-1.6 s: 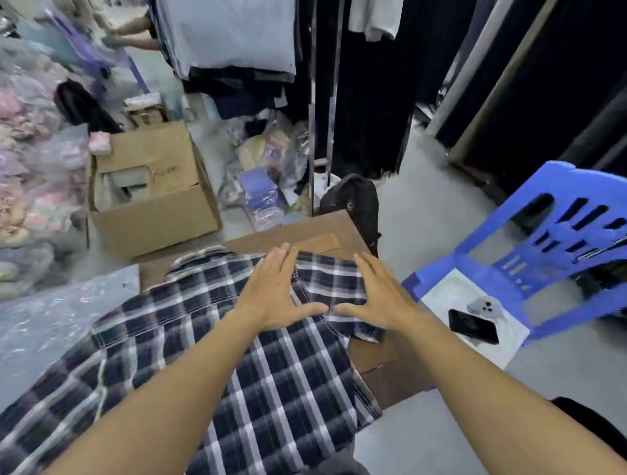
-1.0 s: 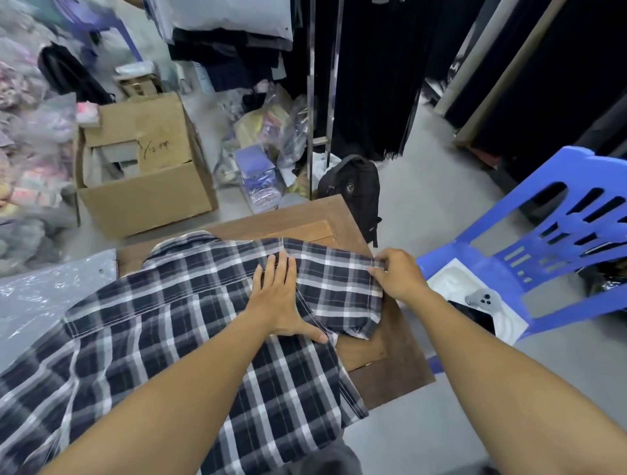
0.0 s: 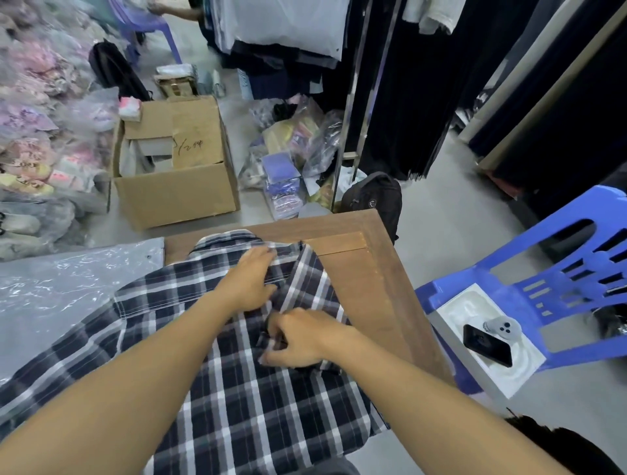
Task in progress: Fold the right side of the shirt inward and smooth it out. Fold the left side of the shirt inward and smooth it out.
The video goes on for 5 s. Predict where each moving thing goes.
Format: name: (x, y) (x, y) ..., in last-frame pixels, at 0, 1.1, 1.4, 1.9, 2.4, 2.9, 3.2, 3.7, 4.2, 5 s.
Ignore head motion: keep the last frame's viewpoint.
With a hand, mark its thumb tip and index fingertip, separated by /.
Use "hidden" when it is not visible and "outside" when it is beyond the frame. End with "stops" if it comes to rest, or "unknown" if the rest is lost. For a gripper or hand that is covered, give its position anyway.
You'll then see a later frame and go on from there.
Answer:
dark plaid shirt: (225, 362) (231, 348) (237, 342) (285, 306) (261, 313) (255, 308) (255, 312) (295, 315) (287, 314) (294, 316)
left hand: (274, 287)/(274, 250) (167, 257)/(157, 256) (175, 255)/(171, 266) (227, 218)/(222, 229) (94, 245)/(99, 254) (112, 291)/(95, 307) (141, 270)/(109, 276) (275, 303)/(269, 305) (257, 324)/(235, 285) (259, 325)/(227, 289)
right hand: (263, 356)/(275, 333) (312, 254)/(320, 245) (324, 252)/(325, 251) (356, 226)/(359, 223) (202, 230)/(199, 219) (196, 236)/(189, 242) (212, 233)/(204, 238) (226, 241)/(220, 239) (204, 258)/(202, 245) (229, 284)/(221, 262)

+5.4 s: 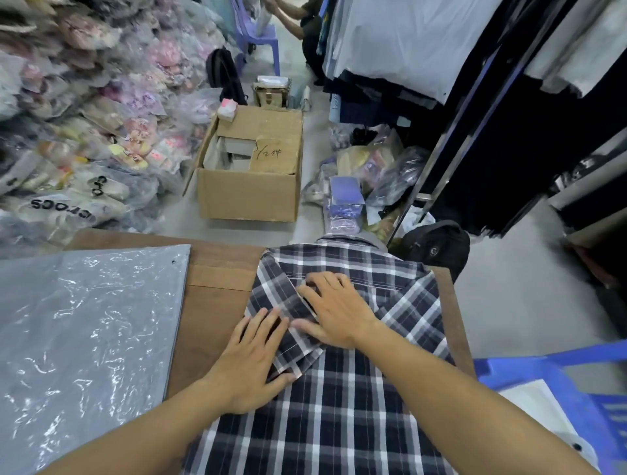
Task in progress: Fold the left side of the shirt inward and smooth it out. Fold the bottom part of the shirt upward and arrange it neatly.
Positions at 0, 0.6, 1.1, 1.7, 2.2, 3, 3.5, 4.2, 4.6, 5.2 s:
dark plaid shirt: (338, 372) (333, 391) (328, 391) (326, 393) (326, 388) (331, 350) (308, 258) (300, 357) (299, 354) (294, 357)
left hand: (298, 370)/(286, 311) (226, 380)/(220, 371) (210, 369)/(211, 366) (278, 376)/(267, 356) (296, 383)/(285, 290) (263, 249)/(262, 244) (227, 101)/(221, 96) (193, 353)/(200, 332) (244, 304)/(229, 311) (225, 320)/(230, 329)
right hand: (293, 320)/(302, 289) (317, 353)/(311, 332) (356, 335)/(331, 327) (319, 336)/(328, 330) (310, 346)/(315, 307) (425, 282)/(426, 288) (422, 154)/(421, 151) (400, 313)/(394, 323) (378, 326)/(377, 324) (370, 347)/(376, 338)

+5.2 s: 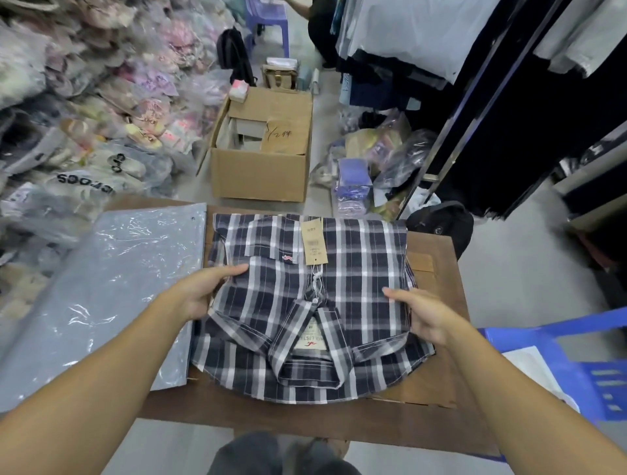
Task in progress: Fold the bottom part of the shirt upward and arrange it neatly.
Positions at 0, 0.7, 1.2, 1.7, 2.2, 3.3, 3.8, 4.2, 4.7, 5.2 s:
dark plaid shirt: (312, 304) (309, 303) (308, 305) (314, 308) (313, 299) (322, 313) (357, 318) (318, 316) (302, 301) (304, 305)
left hand: (253, 269)/(255, 279) (244, 271)/(225, 259) (245, 273)/(225, 266) (237, 219)/(228, 229) (226, 214)/(225, 221) (322, 333)/(334, 256) (371, 341)/(378, 259) (303, 308)/(296, 239) (262, 237)/(270, 231) (328, 248)/(321, 230)
right hand: (379, 295)/(383, 294) (384, 291)/(386, 282) (387, 274)/(384, 290) (398, 238)/(396, 242) (408, 233)/(420, 229) (398, 291)/(411, 292) (396, 266)/(408, 258) (294, 267)/(308, 256) (252, 294)/(252, 288) (274, 322)/(279, 284)

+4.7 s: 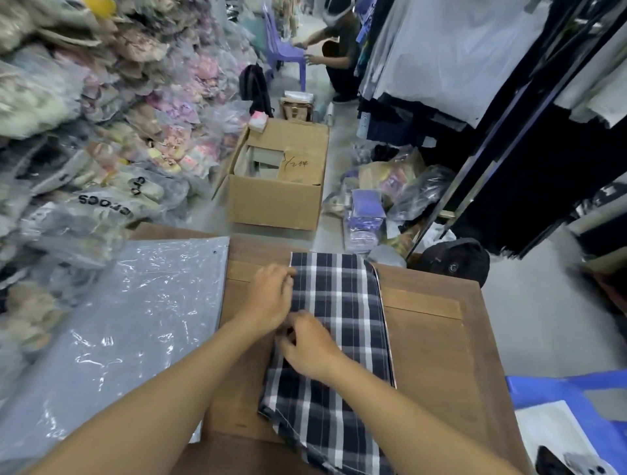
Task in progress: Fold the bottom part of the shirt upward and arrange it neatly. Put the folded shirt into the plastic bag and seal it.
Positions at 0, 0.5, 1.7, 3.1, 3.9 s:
dark plaid shirt: (333, 353) (333, 354) (342, 358) (385, 349) (397, 340)
clear plastic zip bag: (122, 328) (122, 328) (122, 328) (123, 348) (163, 324)
left hand: (290, 277)/(297, 271) (355, 290)/(345, 270) (341, 335)/(332, 296) (213, 321)/(207, 316) (261, 282)/(265, 284)
right hand: (277, 338)/(276, 330) (299, 371)/(303, 328) (355, 346)/(372, 314) (323, 320)/(301, 304) (270, 292)/(278, 292)

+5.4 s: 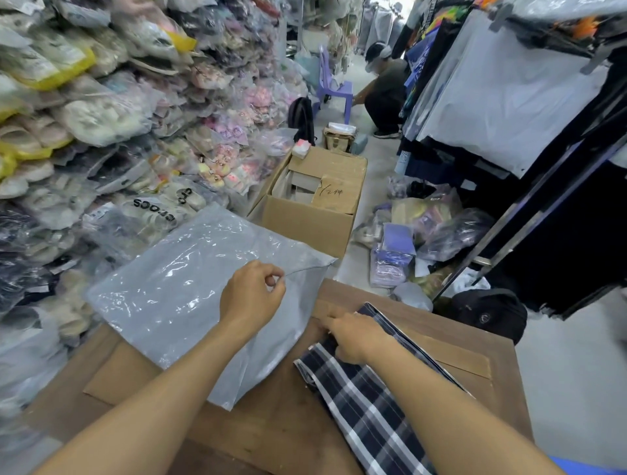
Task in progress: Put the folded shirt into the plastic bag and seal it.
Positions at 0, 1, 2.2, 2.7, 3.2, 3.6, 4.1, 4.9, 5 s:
dark plaid shirt: (382, 397) (367, 380) (339, 383) (276, 344) (223, 317) (228, 316) (254, 336) (268, 335) (271, 330)
clear plastic zip bag: (206, 294) (212, 292) (215, 319) (225, 315) (225, 320) (238, 327) (260, 331) (280, 331) (286, 332)
left hand: (280, 277)/(284, 274) (289, 298)/(298, 296) (313, 322)/(316, 314) (311, 330)/(320, 323) (313, 331)/(327, 322) (330, 333)/(339, 325) (380, 283)/(385, 282) (397, 270)/(388, 281) (397, 261)/(392, 274)
right hand: (341, 345)/(328, 328) (280, 330)/(291, 319) (412, 389)/(432, 382) (350, 343)/(363, 335) (301, 338)/(297, 324) (378, 292)/(369, 309) (389, 302)/(386, 310) (374, 336)/(377, 339) (371, 368)/(372, 368)

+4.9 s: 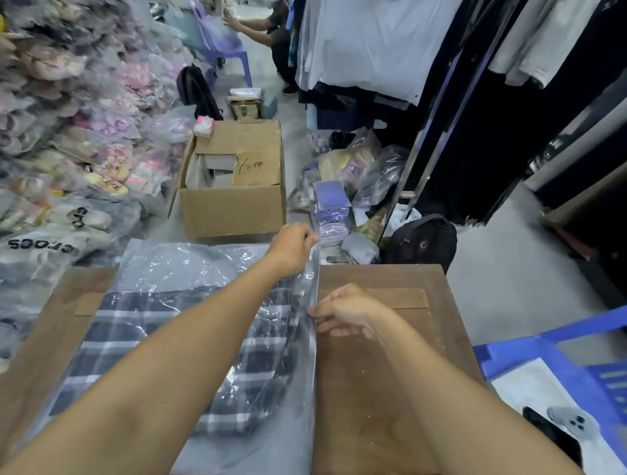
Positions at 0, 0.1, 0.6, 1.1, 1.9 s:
dark plaid shirt: (186, 357) (189, 351) (205, 356) (206, 355) (280, 344)
clear plastic zip bag: (191, 353) (199, 351) (215, 345) (211, 349) (283, 341)
left hand: (316, 236)/(310, 250) (313, 227)/(310, 242) (318, 219)/(314, 231) (323, 225)/(322, 239) (265, 382)/(245, 294)
right hand: (307, 312)/(312, 314) (313, 345)/(314, 343) (330, 461)/(329, 458) (308, 350)/(319, 351) (306, 345)/(324, 296)

